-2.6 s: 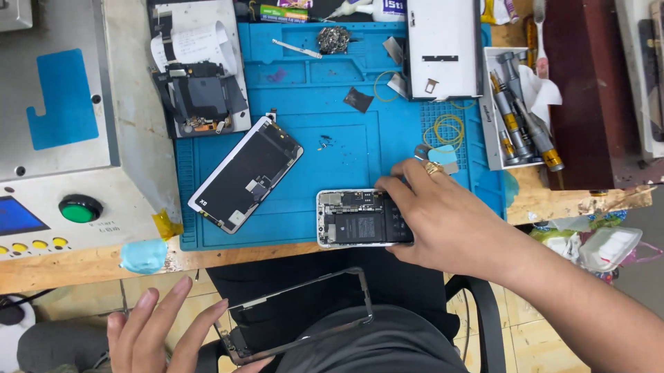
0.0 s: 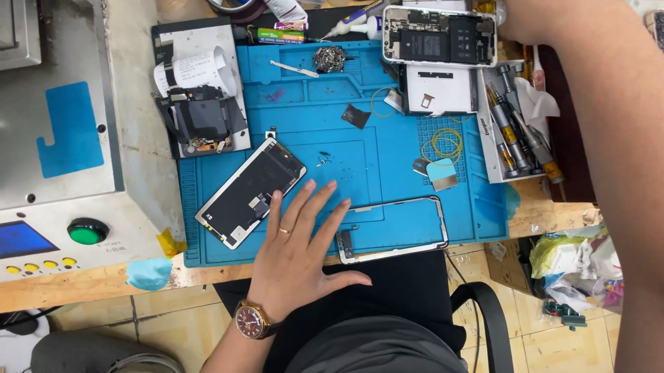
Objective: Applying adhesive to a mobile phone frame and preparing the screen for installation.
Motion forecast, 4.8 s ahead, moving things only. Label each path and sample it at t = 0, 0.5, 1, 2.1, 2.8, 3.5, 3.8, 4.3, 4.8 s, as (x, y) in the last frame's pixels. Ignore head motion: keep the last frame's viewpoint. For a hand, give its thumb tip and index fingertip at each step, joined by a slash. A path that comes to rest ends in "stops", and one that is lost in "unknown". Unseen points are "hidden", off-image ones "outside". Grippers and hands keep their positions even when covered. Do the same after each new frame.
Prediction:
yellow and white glue tube: hidden hidden (554, 6) (462, 293) (573, 294) (634, 262) (601, 252) (587, 243) (424, 224)
left hand: (374, 286)/(349, 202) (367, 298)/(345, 215) (366, 309)/(348, 237) (439, 317)/(440, 291) (534, 304)/(508, 298) (543, 193)/(545, 192) (518, 216)/(513, 189) (380, 261)/(357, 226) (371, 263)/(341, 229)

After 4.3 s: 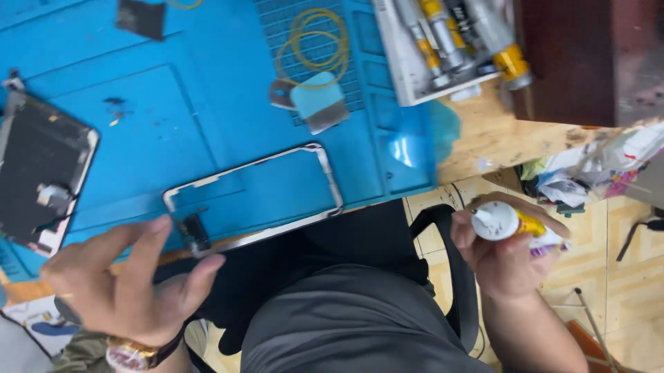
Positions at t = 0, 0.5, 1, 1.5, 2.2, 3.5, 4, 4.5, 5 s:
thin phone screen frame: (254, 201) (223, 204) (137, 204) (154, 202) (167, 199) (224, 199) (228, 196) (237, 195) (243, 195)
yellow and white glue tube: (521, 227) (294, 230) (206, 198) (211, 199) (219, 197) (248, 195) (258, 191) (263, 186) (274, 181)
left hand: (223, 260)/(169, 221) (197, 273)/(124, 240) (111, 254)/outside (152, 247)/(1, 242) (143, 242)/(54, 224) (170, 244)/(165, 207) (175, 240)/(170, 205) (192, 241)/(175, 206) (204, 241)/(176, 205)
right hand: (520, 243)/(465, 218) (261, 249)/(279, 190) (185, 213)/(214, 183) (194, 217)/(217, 185) (202, 206)/(224, 184) (228, 204)/(252, 182) (236, 201)/(265, 180) (238, 196)/(268, 178) (248, 191)/(282, 184)

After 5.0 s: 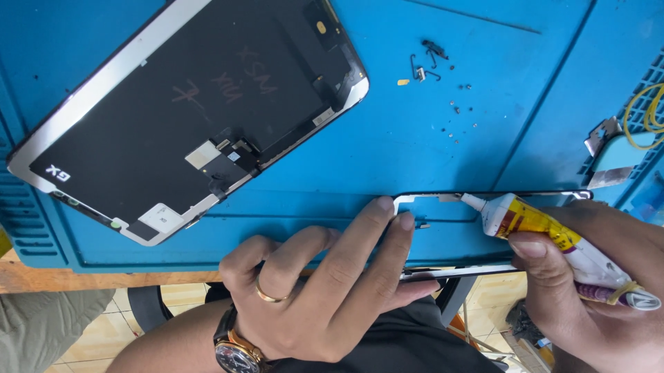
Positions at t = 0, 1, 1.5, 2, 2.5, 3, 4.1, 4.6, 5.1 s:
thin phone screen frame: (486, 234) (486, 232) (490, 231) (491, 234) (485, 234) (482, 231) (472, 229) (463, 228) (464, 230)
yellow and white glue tube: (563, 243) (589, 244) (602, 243) (610, 243) (615, 242) (630, 242) (656, 242) outside outside
left hand: (449, 294)/(406, 228) (446, 289)/(408, 225) (451, 291)/(407, 222) (447, 295)/(408, 225) (442, 297)/(401, 224) (447, 298)/(406, 220) (439, 302)/(400, 215) (426, 300)/(391, 214) (430, 296)/(395, 214)
right hand: (511, 239)/(527, 232) (537, 229)/(545, 229) (548, 226)/(552, 239) (559, 221)/(565, 252) (557, 232)/(587, 235) (571, 230)/(598, 234) (601, 223)/(611, 239) (613, 219)/(618, 245) (622, 220)/(631, 231)

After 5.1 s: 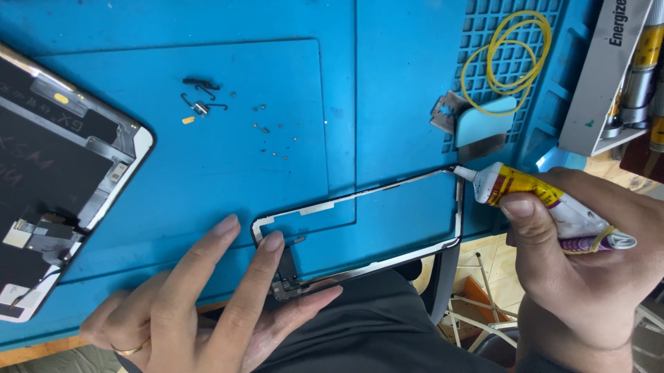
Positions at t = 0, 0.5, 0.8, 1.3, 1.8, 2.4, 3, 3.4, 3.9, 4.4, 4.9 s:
thin phone screen frame: (359, 232) (359, 231) (360, 234) (363, 298) (385, 353) (339, 337) (333, 325) stops
yellow and white glue tube: (548, 202) (553, 203) (616, 251) (576, 284) (541, 302) (459, 271) (452, 267) stops
left hand: (345, 302)/(273, 236) (348, 305)/(276, 237) (346, 309)/(264, 257) outside/(243, 281) outside/(364, 326) outside/(283, 352) outside/(276, 346) outside/(284, 342) (271, 371)/(275, 341) outside/(279, 345) outside/(273, 341)
right hand: (496, 193)/(519, 198) (507, 192)/(519, 202) (597, 263)/(530, 229) (555, 283)/(527, 272) (515, 308)/(459, 274) (420, 276)/(438, 237) (410, 273)/(425, 239) (410, 270)/(429, 236) stops

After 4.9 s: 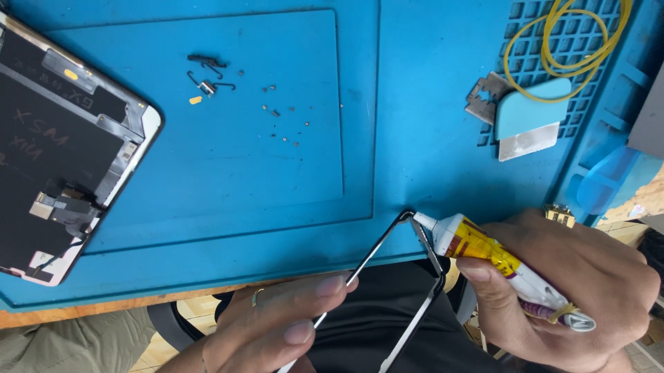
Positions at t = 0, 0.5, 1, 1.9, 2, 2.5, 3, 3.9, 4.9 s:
yellow and white glue tube: (507, 267) (508, 264) (509, 265) (511, 269) (511, 270) (510, 274) (485, 283) (486, 283) (487, 289)
left hand: (309, 371)/(309, 327) (313, 369)/(309, 328) (307, 367)/(316, 330) (290, 368)/(321, 316) (293, 372)/(317, 323) (312, 355)/(315, 324) outside/(317, 332) outside/(316, 335) outside/(318, 314)
right hand: (455, 265)/(479, 234) (458, 258)/(482, 230) (458, 259)/(483, 235) (463, 260)/(486, 237) (463, 261)/(487, 239) (461, 259)/(486, 240) (452, 267)/(473, 242) (457, 267)/(477, 242) (455, 277)/(472, 250)

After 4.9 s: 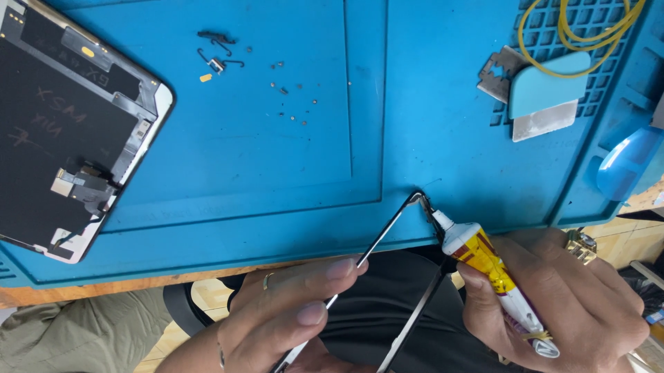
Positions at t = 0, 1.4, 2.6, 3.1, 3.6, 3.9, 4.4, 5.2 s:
thin phone screen frame: (365, 300) (355, 319) (345, 320) (346, 320) (347, 329) outside outside outside
yellow and white glue tube: (499, 281) (502, 291) (506, 304) (505, 307) (560, 342) outside (648, 341) (542, 305)
left hand: outside/(323, 300) (355, 364)/(332, 287) outside/(317, 287) outside/(318, 288) outside/(306, 315) outside outside outside
right hand: (466, 268)/(484, 241) (485, 280)/(498, 262) (485, 288)/(502, 272) (481, 296)/(501, 275) (524, 318)/(535, 315) outside outside/(547, 338) (598, 328)/(449, 297)

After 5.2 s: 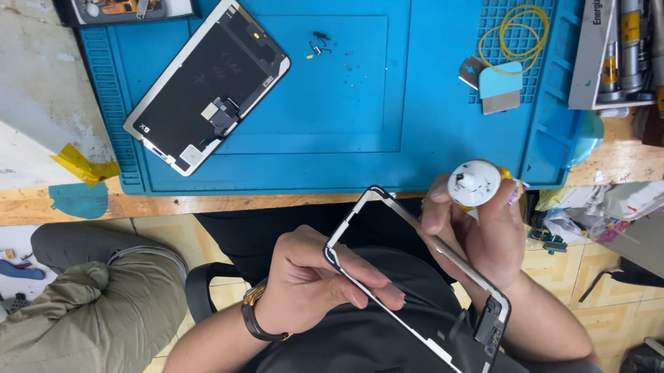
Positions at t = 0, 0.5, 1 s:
thin phone screen frame: (417, 284) (361, 226) (345, 212)
yellow and white glue tube: (485, 184) (533, 192) (422, 155)
left hand: (365, 292)/(380, 287) (321, 245)/(337, 238) (319, 238)/(328, 229)
right hand: (509, 183)/(436, 199) (519, 197)/(489, 193) (374, 177)/(381, 162)

